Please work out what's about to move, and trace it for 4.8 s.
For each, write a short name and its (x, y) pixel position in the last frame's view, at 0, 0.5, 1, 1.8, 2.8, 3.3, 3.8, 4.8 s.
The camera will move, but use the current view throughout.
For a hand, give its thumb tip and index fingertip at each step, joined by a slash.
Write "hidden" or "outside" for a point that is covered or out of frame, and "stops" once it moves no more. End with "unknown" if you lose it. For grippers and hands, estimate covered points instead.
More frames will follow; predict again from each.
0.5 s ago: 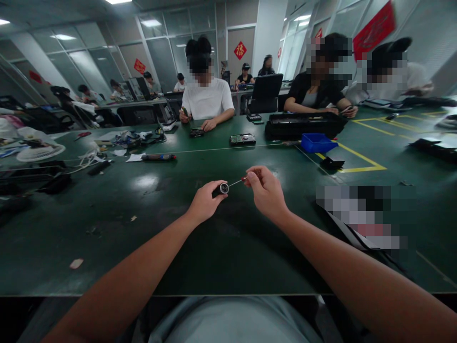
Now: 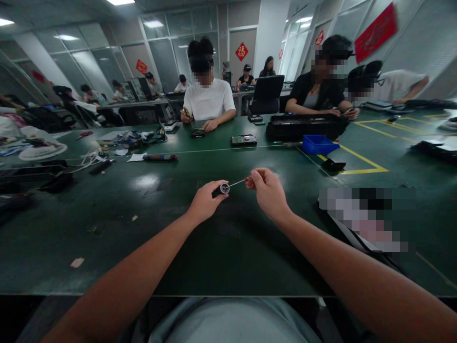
right hand: (252, 171)/(249, 174) (253, 172)/(251, 175) (244, 175)/(252, 185) (246, 175)/(240, 181) (257, 167)/(251, 174) (255, 170)/(251, 174) (245, 178)/(244, 180) (246, 179)/(243, 184)

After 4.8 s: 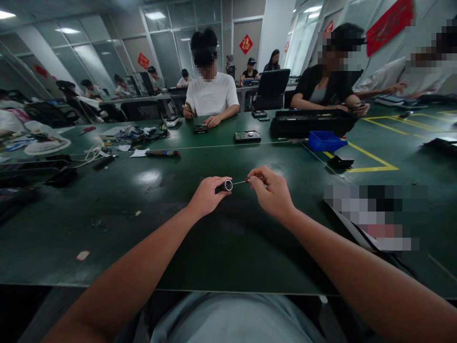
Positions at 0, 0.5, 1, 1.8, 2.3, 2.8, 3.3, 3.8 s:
black cylindrical device with silver rim: (224, 187) (224, 187) (222, 185) (225, 188) (221, 181) (213, 173) (196, 170) (180, 167)
left hand: (229, 192)/(232, 179) (229, 192)/(232, 180) (227, 190)/(230, 178) (229, 192)/(232, 179) (227, 185)/(228, 175) (223, 170)/(220, 173) (234, 190)/(232, 187) (185, 158)/(188, 160)
right hand: (251, 175)/(247, 181) (253, 173)/(248, 172) (259, 163)/(257, 171) (251, 173)/(249, 174) (255, 170)/(253, 173) stops

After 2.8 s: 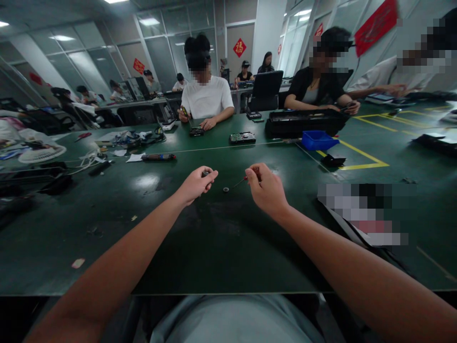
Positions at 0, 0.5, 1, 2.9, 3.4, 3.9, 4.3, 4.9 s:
black cylindrical device with silver rim: (208, 175) (190, 173) (175, 171) hidden hidden hidden hidden hidden
black cylindrical device with silver rim: hidden hidden hidden hidden hidden (41, 201) (148, 189) (230, 195)
left hand: (217, 172)/(214, 175) (229, 192)/(227, 189) (179, 162)/(183, 163) unknown

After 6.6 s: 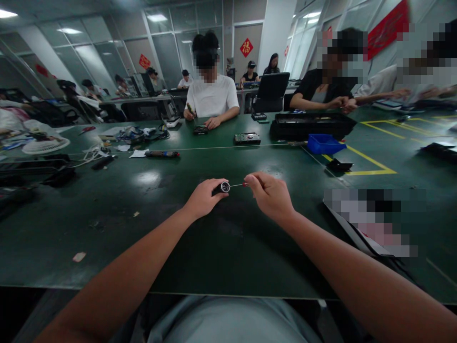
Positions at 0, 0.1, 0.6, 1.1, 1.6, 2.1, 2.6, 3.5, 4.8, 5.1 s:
right hand: (247, 178)/(244, 183) (246, 178)/(243, 184) (248, 182)/(243, 183) (255, 168)/(251, 175) (254, 169)/(250, 174) (242, 179)/(252, 189) (243, 184)/(241, 185) (254, 170)/(250, 175) (246, 176)/(250, 184) (247, 178)/(245, 183)

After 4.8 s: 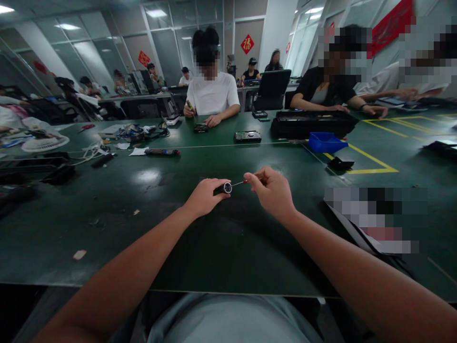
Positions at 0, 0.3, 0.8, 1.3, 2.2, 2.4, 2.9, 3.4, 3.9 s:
right hand: (247, 174)/(251, 182) (248, 176)/(246, 181) (258, 166)/(254, 173) (258, 167)/(255, 171) (255, 172)/(252, 176) stops

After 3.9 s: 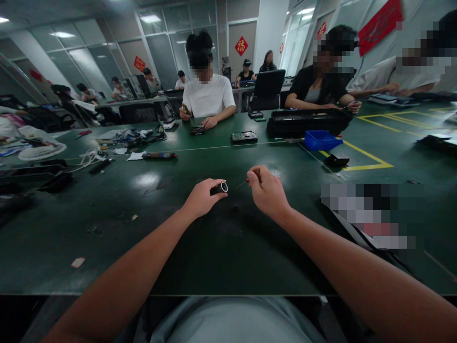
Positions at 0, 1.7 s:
black cylindrical device with silver rim: (219, 189) (180, 176)
left hand: (225, 193)/(226, 182) (184, 163)/(186, 168)

